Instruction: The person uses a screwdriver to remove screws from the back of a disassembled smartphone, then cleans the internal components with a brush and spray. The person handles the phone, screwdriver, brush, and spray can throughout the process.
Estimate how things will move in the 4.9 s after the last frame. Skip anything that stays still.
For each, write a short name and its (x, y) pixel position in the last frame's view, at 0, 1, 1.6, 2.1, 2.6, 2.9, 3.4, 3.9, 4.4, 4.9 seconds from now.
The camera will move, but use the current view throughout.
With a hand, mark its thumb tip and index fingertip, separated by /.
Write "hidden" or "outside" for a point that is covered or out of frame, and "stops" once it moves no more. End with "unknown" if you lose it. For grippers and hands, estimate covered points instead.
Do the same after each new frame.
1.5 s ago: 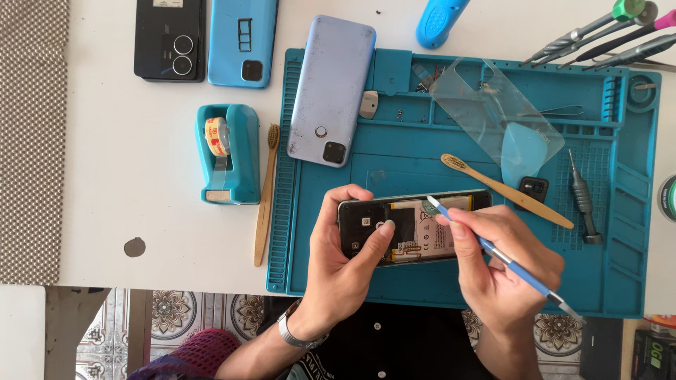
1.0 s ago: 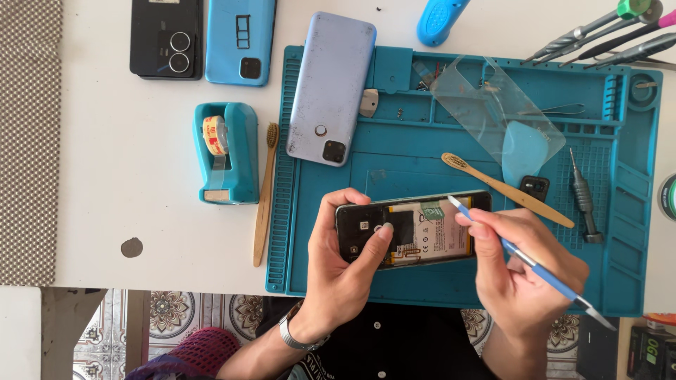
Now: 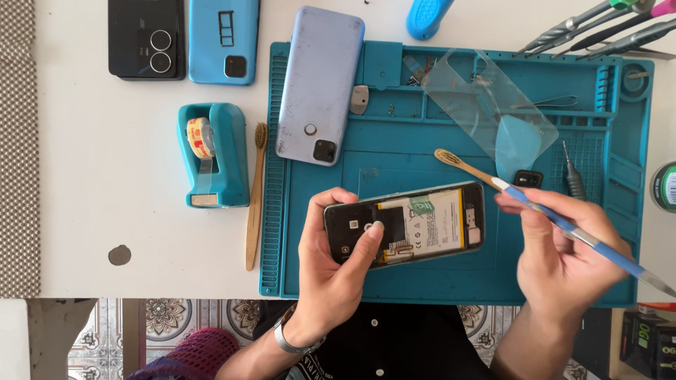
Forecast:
blue-handled metal pry tool: (584, 237) (541, 251) (522, 260) (504, 282) (496, 279) (489, 285) (490, 286) (486, 265) (490, 262) (490, 295)
left hand: (377, 228)/(357, 202) (395, 255)/(366, 167) (423, 287)/(431, 237) (426, 280)/(433, 231) (423, 279)/(432, 233) stops
right hand: (532, 200)/(535, 192) (498, 210)/(500, 187) (487, 222)/(488, 206) (478, 241)/(476, 221) (480, 239)/(478, 217) (485, 245)/(475, 221) (485, 251)/(477, 226) (484, 236)/(474, 207) (488, 231)/(479, 204) (478, 251)/(478, 232)

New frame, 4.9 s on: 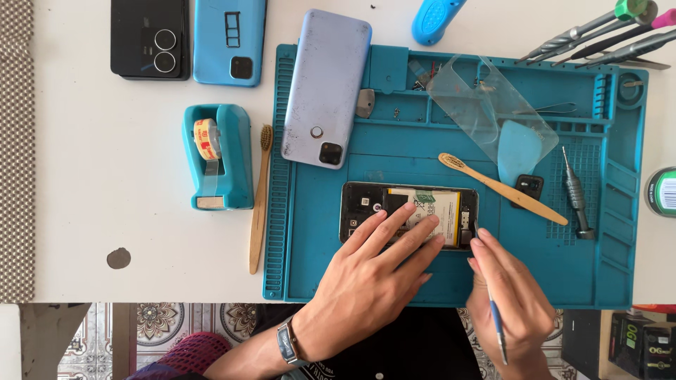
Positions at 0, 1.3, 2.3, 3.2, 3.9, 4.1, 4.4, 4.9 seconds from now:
blue-handled metal pry tool: (491, 296) (484, 270) (514, 256) (542, 242) (546, 231) (554, 231) (552, 232) (553, 246)
right hand: (478, 252)/(479, 234) (482, 237)/(477, 213) (482, 217)/(481, 202) (496, 211)/(495, 202) (499, 211)/(496, 205) (506, 205)/(500, 198) (503, 204)/(499, 197) (503, 218)/(500, 210)

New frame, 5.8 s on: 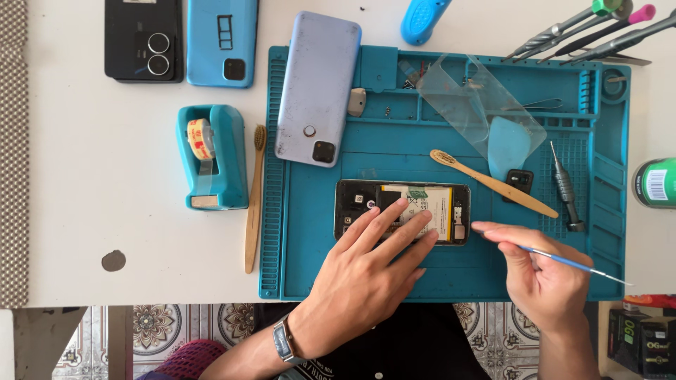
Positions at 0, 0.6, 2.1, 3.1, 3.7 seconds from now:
blue-handled metal pry tool: (549, 255) (545, 268) (538, 236) (540, 235) (547, 224)
right hand: (500, 232)/(494, 226) (499, 246)/(491, 238) (492, 236)/(481, 232) (496, 237)/(484, 235) (504, 223)/(491, 225)

